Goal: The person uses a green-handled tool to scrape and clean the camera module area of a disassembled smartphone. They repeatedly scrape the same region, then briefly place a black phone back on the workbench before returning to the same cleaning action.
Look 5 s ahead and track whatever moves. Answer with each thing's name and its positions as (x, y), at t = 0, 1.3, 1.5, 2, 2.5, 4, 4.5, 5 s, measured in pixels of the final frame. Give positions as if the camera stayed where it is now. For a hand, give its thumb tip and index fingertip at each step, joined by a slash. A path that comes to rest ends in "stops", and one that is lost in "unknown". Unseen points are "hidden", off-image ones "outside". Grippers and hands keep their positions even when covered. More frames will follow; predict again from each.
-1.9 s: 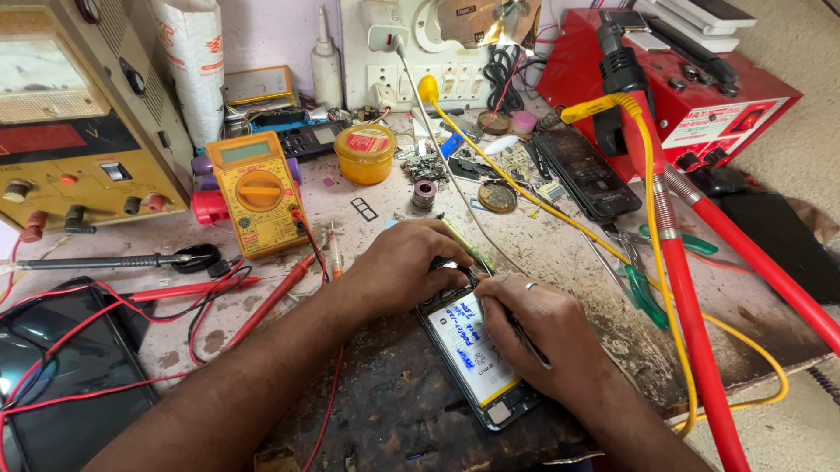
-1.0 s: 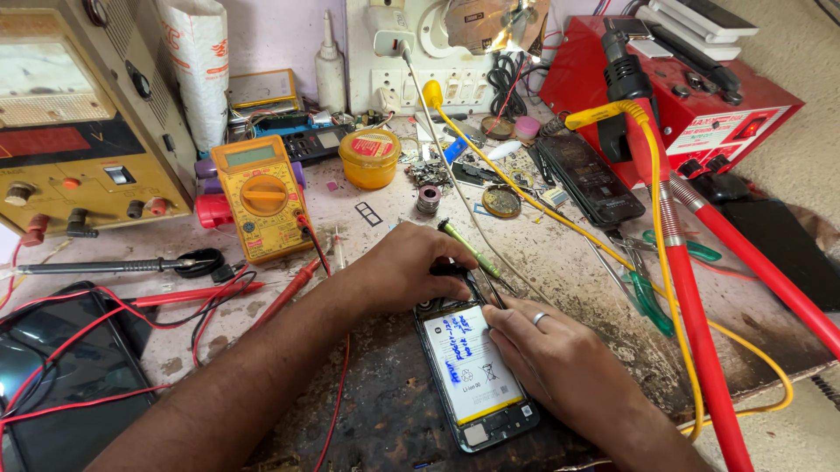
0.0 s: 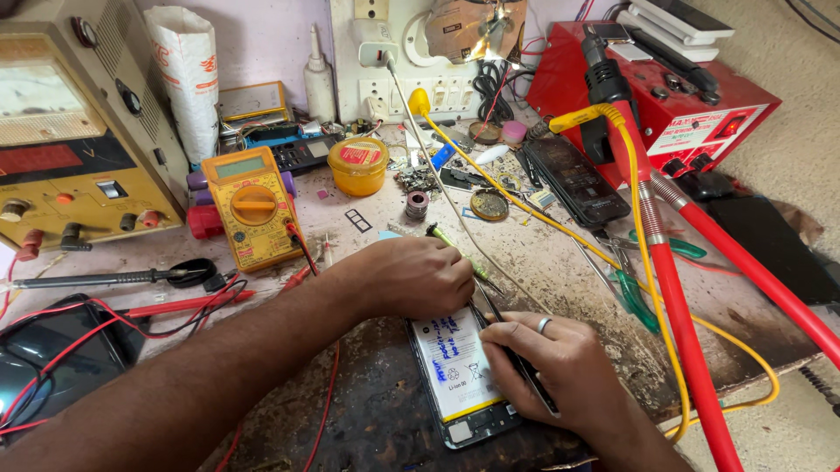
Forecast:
dark metal tweezers: (517, 351) (510, 351) (499, 337) (473, 292) (469, 283) (498, 326) (508, 328) (483, 287)
left hand: (452, 290)/(444, 281) (430, 245)/(451, 232) (420, 252)/(432, 245) (434, 275)/(443, 265) (445, 284)/(445, 264) (450, 269)/(449, 264) (442, 279)/(455, 245) (444, 284)/(458, 246)
right hand: (490, 350)/(489, 335) (477, 351)/(480, 328) (477, 347)/(471, 317) (478, 331)/(462, 298) (471, 325)/(459, 289) (473, 330)/(473, 299) (488, 327)/(471, 296) (484, 323)/(469, 291)

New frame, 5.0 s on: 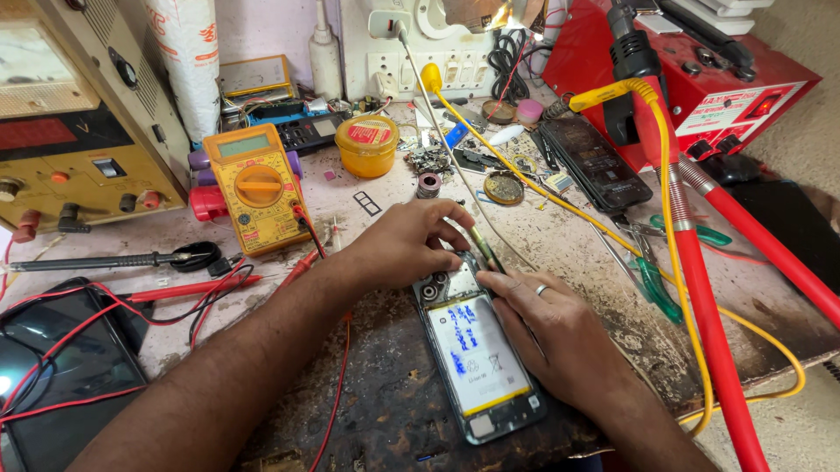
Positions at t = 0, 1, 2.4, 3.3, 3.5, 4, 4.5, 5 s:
dark metal tweezers: (499, 273) (517, 318) (521, 298) (515, 306) (511, 299) (491, 265) (544, 327) (543, 324)
left hand: (456, 269)/(471, 229) (457, 270)/(463, 230) (455, 251)/(462, 228) (447, 252)/(450, 219) (448, 250)/(451, 220) (457, 260)/(465, 224) (467, 249)/(487, 227) (456, 248)/(471, 226)
right hand: (500, 310)/(485, 276) (496, 319)/(484, 295) (497, 307)/(489, 274) (488, 319)/(486, 295) (488, 320)/(484, 293) (492, 318)/(482, 286) (523, 325)/(512, 301) (521, 329)/(509, 301)

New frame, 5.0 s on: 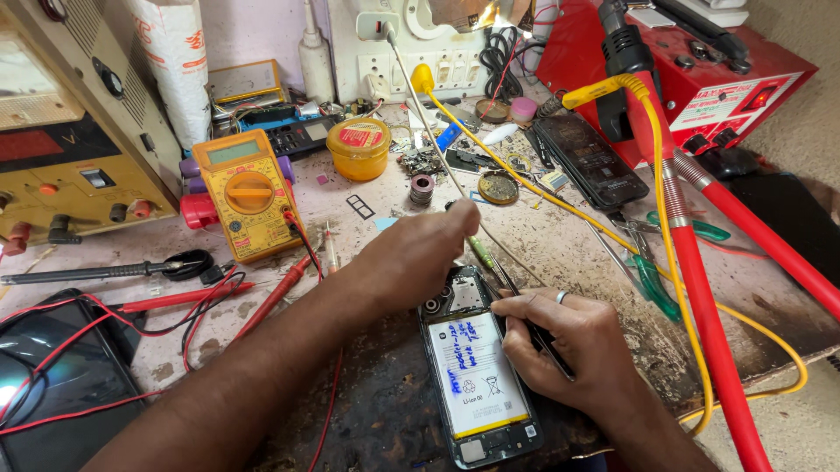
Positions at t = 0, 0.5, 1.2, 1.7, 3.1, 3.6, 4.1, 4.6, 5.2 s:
opened smartphone with exposed white battery: (476, 367) (476, 367) (472, 370) (472, 370) (458, 369) (462, 367) (440, 355) stops
dark metal tweezers: (535, 328) (531, 328) (533, 332) (536, 339) (536, 332) (538, 328) (544, 335) (539, 336) (569, 314)
left hand: (446, 252)/(461, 229) (466, 271)/(456, 257) (476, 303)/(459, 266) (474, 303)/(458, 268) (470, 299)/(465, 268) (506, 353)/(449, 262) (483, 347)/(468, 262) stops
right hand: (513, 334)/(500, 305) (511, 330)/(499, 305) (512, 335)/(505, 309) (510, 339)/(505, 318) (507, 338)/(501, 308) (512, 331)/(503, 304) (518, 335)/(504, 310) (515, 332)/(499, 304) (529, 306)/(512, 296)

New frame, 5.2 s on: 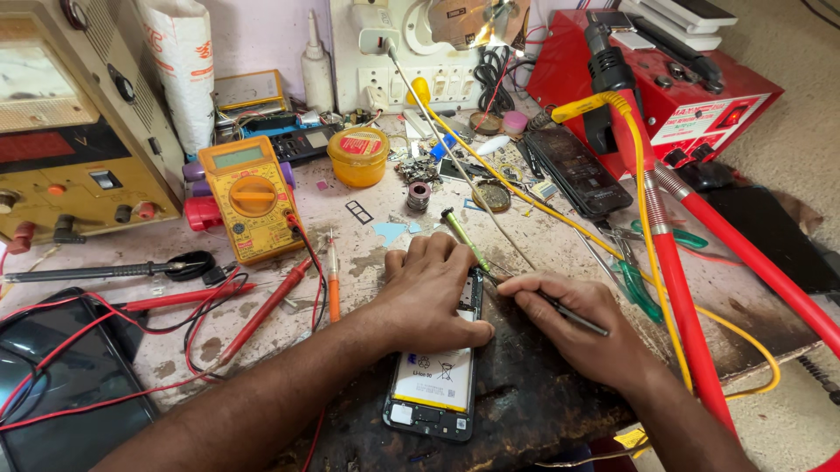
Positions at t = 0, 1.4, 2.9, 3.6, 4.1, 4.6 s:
dark metal tweezers: (558, 308) (548, 316) (544, 325) stops
left hand: (482, 338)/(465, 260) (485, 338)/(464, 251) (486, 334)/(472, 255) (486, 333)/(462, 230) stops
right hand: (521, 301)/(506, 292) (518, 311)/(507, 284) (516, 318)/(506, 294) stops

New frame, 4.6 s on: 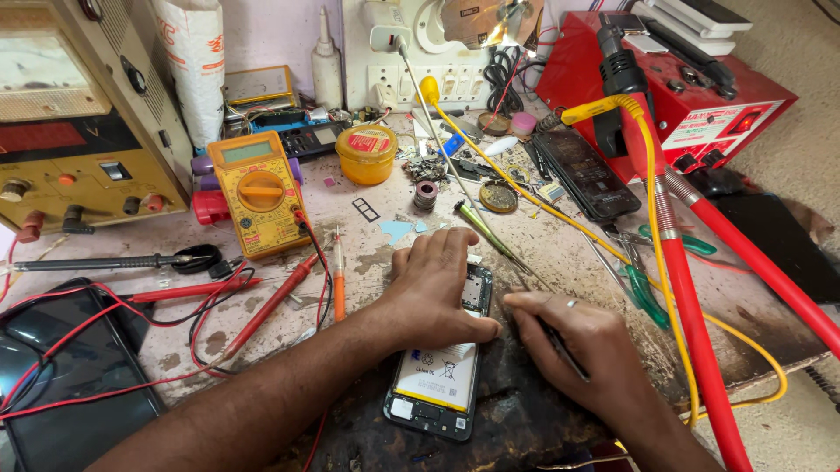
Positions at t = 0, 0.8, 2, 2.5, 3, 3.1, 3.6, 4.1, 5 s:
opened smartphone with exposed white battery: (441, 344) (424, 321) (426, 308) (423, 310) (419, 317) stops
dark metal tweezers: (551, 332) (548, 330) (527, 347) (534, 348) (536, 365) (542, 367) (531, 369) (538, 387) (597, 349)
left hand: (489, 332)/(470, 234) (466, 347)/(468, 236) (490, 339)/(481, 254) (484, 342)/(480, 258) (475, 360)/(480, 275) (477, 364)/(482, 278) (477, 366)/(483, 282) (477, 370)/(484, 278) (486, 367)/(490, 274)
right hand: (522, 321)/(513, 298) (524, 331)/(515, 296) (511, 350)/(507, 321) (513, 352)/(518, 325) (522, 375)/(524, 346) (524, 376)/(526, 350) (515, 378)/(518, 348) (518, 378)/(523, 357) (589, 324)/(575, 320)

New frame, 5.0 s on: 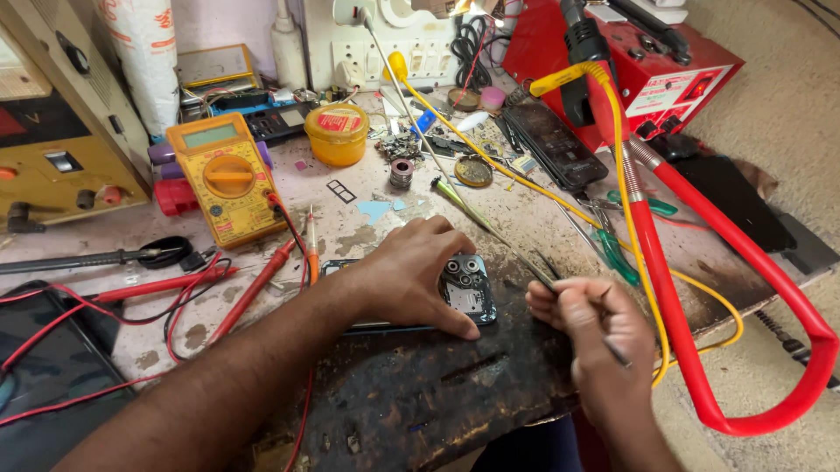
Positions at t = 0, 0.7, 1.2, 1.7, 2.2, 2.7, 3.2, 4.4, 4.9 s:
dark metal tweezers: (577, 312) (559, 222) (554, 286) (534, 337) (544, 330) (557, 328) (558, 327) (518, 330) (497, 299)
left hand: (473, 339)/(471, 250) (565, 317)/(554, 297) (439, 214)/(435, 189) (470, 345)/(460, 251) (470, 345)/(480, 249) (477, 277)/(484, 264) (483, 272)/(474, 264) (465, 344)/(447, 257) (459, 341)/(458, 252)
right hand: (569, 289)/(556, 286) (593, 214)/(570, 209) (530, 277)/(531, 255) (507, 320)/(511, 302) (513, 307)/(518, 290) (533, 303)/(534, 293) (533, 301)/(534, 291) (497, 327)/(500, 302) (494, 342)/(487, 313)

